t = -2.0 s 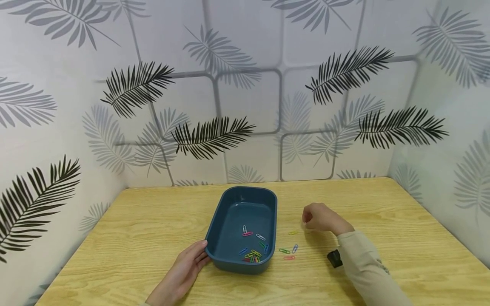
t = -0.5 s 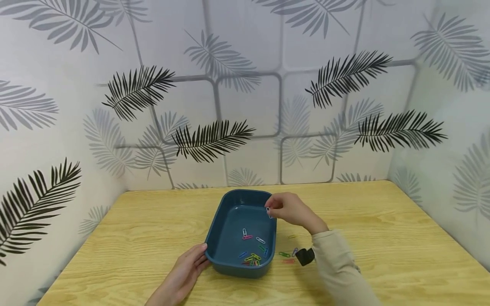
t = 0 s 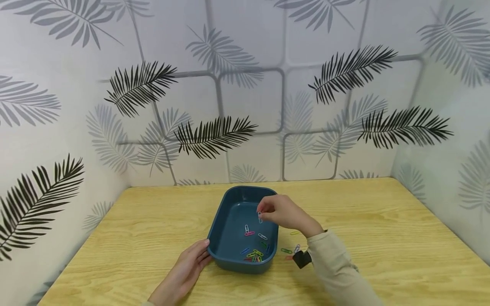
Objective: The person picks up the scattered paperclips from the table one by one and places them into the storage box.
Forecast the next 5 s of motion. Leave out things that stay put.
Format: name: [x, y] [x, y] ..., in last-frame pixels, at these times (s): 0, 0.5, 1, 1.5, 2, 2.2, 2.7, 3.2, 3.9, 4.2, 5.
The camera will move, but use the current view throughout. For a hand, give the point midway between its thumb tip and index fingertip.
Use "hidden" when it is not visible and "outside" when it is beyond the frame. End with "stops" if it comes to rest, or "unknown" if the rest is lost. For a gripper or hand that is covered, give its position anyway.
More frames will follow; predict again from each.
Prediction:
white paperclip: [260, 218] [256, 222] [254, 224] [254, 248] stops
right hand: [260, 211] [256, 215] [253, 216] [254, 215] [259, 217] [264, 218] [278, 211] [286, 215] [293, 226] stops

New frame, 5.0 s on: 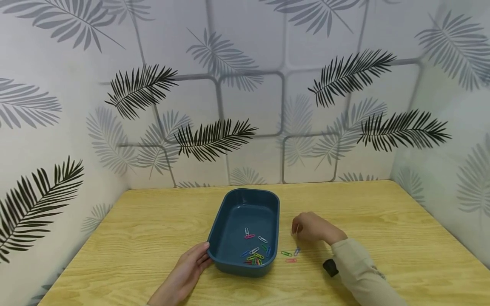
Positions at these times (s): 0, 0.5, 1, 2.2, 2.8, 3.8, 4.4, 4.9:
yellow paperclip: [295, 234] [294, 226] [291, 215] [266, 230] [262, 234] [253, 254] [253, 254] hidden
right hand: [295, 227] [292, 220] [288, 210] [264, 221] [261, 224] [259, 226] [279, 216] [288, 233]

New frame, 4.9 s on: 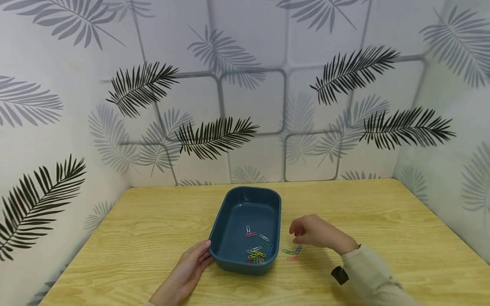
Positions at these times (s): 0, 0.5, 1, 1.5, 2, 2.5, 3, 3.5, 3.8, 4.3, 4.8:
blue paperclip: [298, 249] [298, 249] [297, 249] [296, 248] [297, 246] [294, 241] [291, 229] [289, 217] [279, 208] [253, 205] [251, 206]
right hand: [289, 232] [294, 237] [295, 240] [295, 238] [294, 239] [294, 235] [291, 226] [288, 216] [278, 208] [254, 206] [252, 207]

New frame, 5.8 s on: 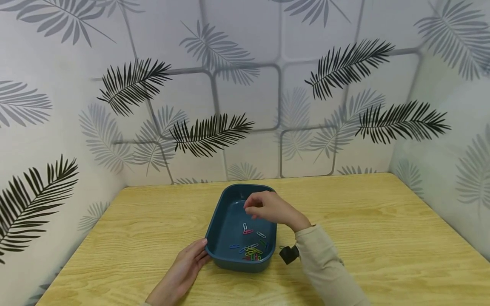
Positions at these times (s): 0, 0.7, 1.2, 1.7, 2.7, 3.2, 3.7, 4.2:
pink paperclip: [289, 255] [289, 255] [289, 255] [289, 255] [295, 238] [293, 236] [288, 221] [272, 211]
right hand: [247, 206] [274, 211] [285, 228] [285, 242] [292, 234] [290, 231] [286, 215] [270, 204]

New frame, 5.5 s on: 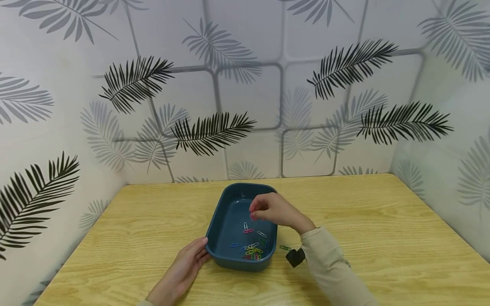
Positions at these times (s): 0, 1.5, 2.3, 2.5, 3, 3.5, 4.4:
pink paperclip: [253, 215] [249, 241] stops
right hand: [253, 209] [256, 213] [280, 210] [281, 215] [280, 234] [282, 238] [289, 234]

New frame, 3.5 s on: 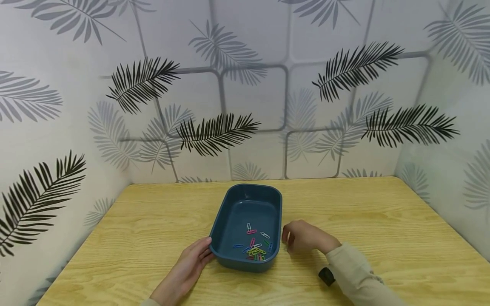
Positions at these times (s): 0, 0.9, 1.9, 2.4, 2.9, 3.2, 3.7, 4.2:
green paperclip: [289, 247] [292, 240] [284, 213] [262, 222] [258, 228] [265, 244] stops
right hand: [286, 239] [293, 236] [283, 208] [262, 216] [258, 222] [259, 221] stops

